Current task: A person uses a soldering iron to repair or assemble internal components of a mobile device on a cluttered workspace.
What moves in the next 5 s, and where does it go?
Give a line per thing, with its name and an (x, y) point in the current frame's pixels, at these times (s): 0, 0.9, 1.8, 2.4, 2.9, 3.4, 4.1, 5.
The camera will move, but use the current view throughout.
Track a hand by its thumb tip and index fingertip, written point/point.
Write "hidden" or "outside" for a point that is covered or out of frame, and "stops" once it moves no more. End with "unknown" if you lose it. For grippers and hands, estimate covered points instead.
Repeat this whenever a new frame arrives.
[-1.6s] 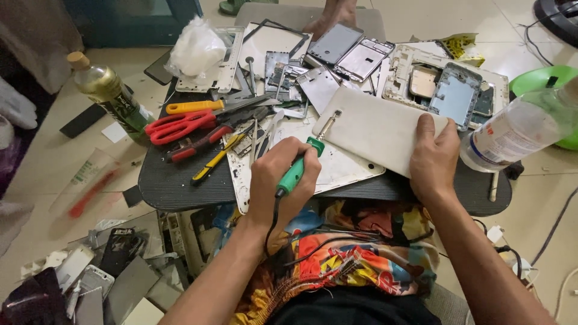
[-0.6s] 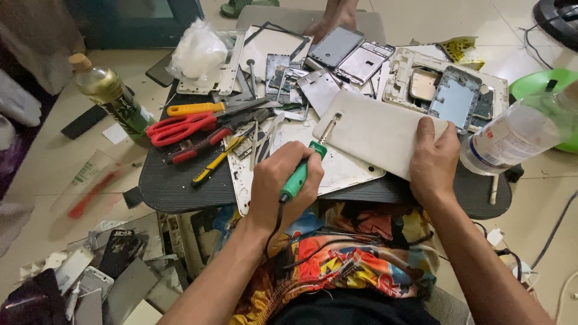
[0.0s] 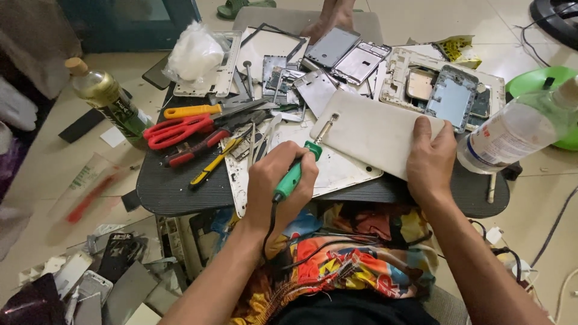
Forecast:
left hand: (310, 150)/(312, 161) (311, 151)/(312, 164) (316, 148)/(315, 160) (317, 151)/(314, 161) (319, 151)/(317, 160) (316, 152)/(314, 159) (310, 152)/(313, 157) (322, 160)/(311, 165)

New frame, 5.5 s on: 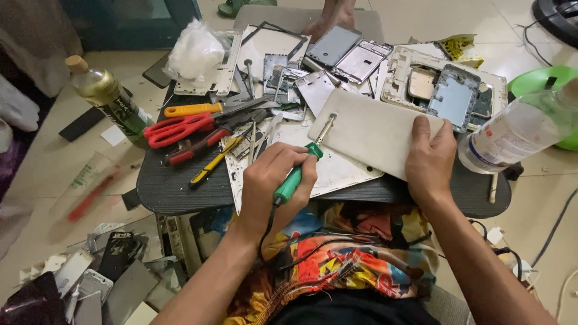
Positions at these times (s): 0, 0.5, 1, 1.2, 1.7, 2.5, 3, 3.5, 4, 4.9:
left hand: (314, 154)/(309, 163) (312, 152)/(308, 163) (318, 159)/(313, 166) (320, 160)/(315, 168) (315, 157)/(311, 166) (321, 161)/(314, 168) (316, 160)/(311, 167) (318, 162)/(311, 171) stops

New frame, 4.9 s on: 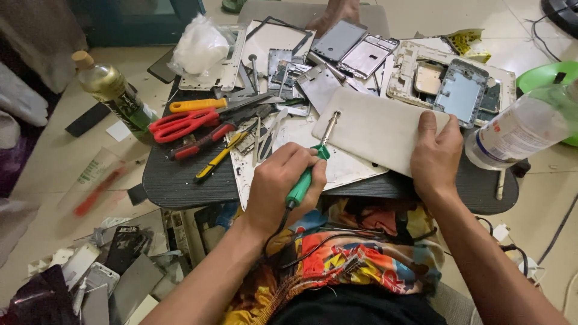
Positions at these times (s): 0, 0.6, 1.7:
left hand: (324, 159)/(317, 167) (321, 160)/(316, 165) (311, 159)/(312, 159)

